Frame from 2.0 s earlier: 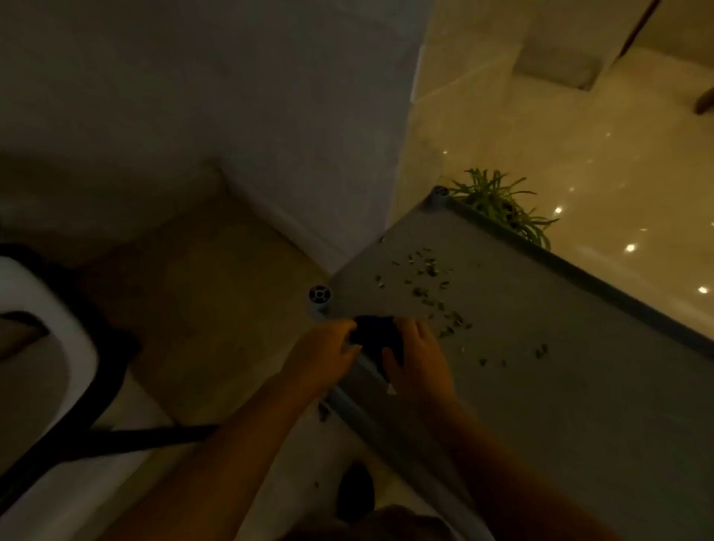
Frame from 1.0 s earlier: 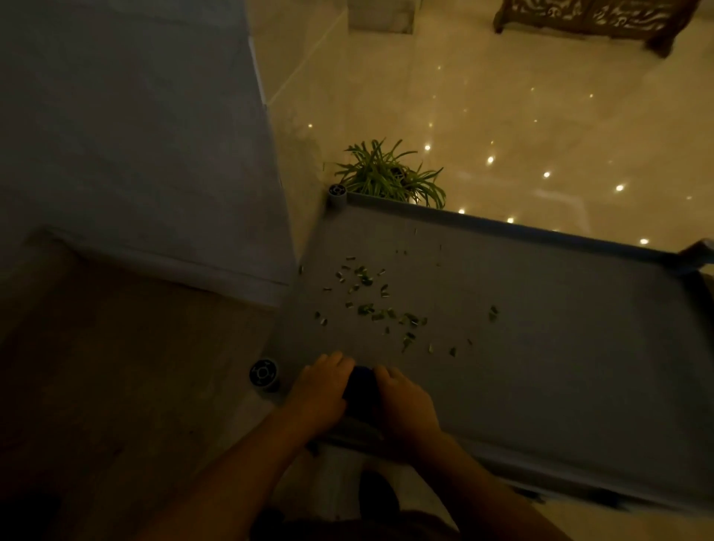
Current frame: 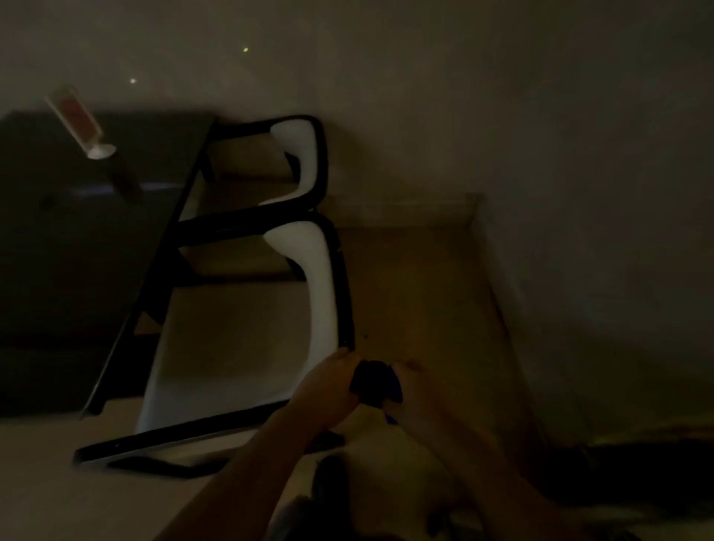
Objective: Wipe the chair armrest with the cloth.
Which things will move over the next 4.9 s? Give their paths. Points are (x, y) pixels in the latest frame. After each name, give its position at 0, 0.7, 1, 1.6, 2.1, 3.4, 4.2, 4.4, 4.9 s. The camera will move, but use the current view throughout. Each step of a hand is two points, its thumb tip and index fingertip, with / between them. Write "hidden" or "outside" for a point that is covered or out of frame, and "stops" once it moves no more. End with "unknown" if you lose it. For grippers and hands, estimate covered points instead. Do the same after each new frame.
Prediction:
dark blue cloth: (376, 384) (344, 380) (345, 392) (348, 363) (347, 284) (337, 239) (353, 376) (355, 386) (369, 301)
left hand: (361, 381)/(361, 369) (330, 385)/(333, 367) (328, 392)/(326, 367) (347, 372)/(332, 351) (341, 286)/(333, 280) (325, 239)/(328, 236) (336, 383)/(334, 374) (338, 391)/(333, 383) (347, 308)/(345, 302)
right hand: (379, 395)/(385, 373) (346, 383)/(353, 359) (338, 395)/(353, 381) (344, 361)/(352, 354) (342, 282)/(353, 282) (337, 238)/(345, 229) (355, 381)/(356, 367) (362, 390)/(363, 379) (369, 303)/(375, 295)

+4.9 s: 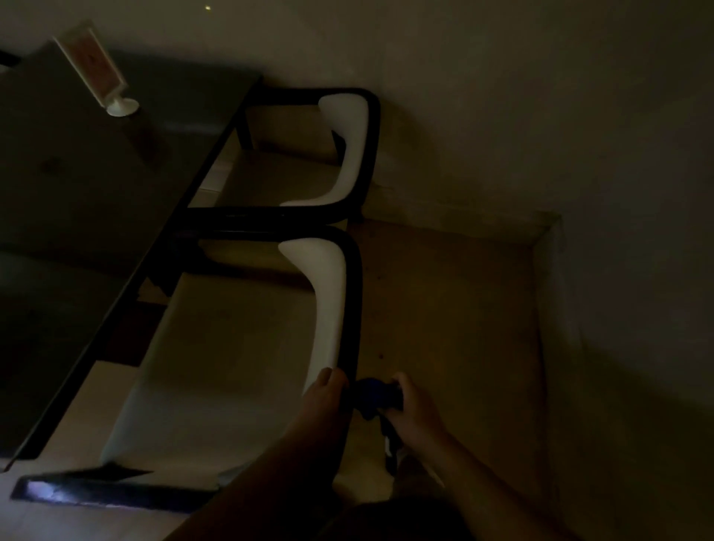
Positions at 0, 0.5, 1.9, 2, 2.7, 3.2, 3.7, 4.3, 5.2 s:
dark blue cloth: (375, 397) (414, 281) (370, 178) (373, 172) (384, 91) (380, 104) (372, 152) (365, 185) (378, 100)
left hand: (343, 401)/(342, 393) (394, 285)/(391, 268) (367, 174)/(358, 172) (367, 168)/(359, 165) (376, 95)/(376, 82) (372, 104)/(369, 100) (366, 151)/(364, 146) (366, 181)/(358, 181) (369, 96)/(368, 98)
right hand: (374, 399)/(384, 389) (424, 282)/(422, 261) (368, 184)/(371, 175) (369, 175)/(375, 166) (383, 95)/(392, 85) (384, 109)/(383, 95) (379, 159)/(373, 145) (365, 194)/(365, 182) (373, 99)/(379, 100)

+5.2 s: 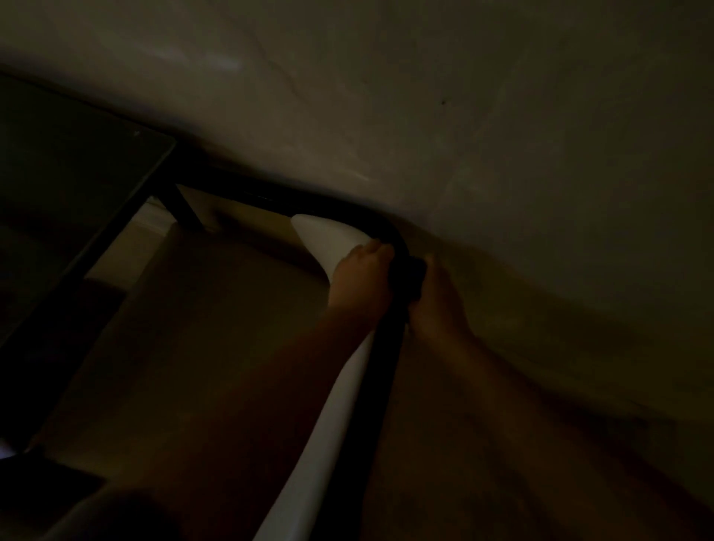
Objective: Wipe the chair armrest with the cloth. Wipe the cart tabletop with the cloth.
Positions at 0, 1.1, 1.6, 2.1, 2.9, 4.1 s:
dark blue cloth: (407, 278) (386, 486) outside outside hidden hidden
left hand: (389, 267)/(387, 269) (375, 489)/(371, 457) outside outside unknown
right hand: (396, 275)/(412, 266) (405, 520)/(411, 444) outside outside unknown

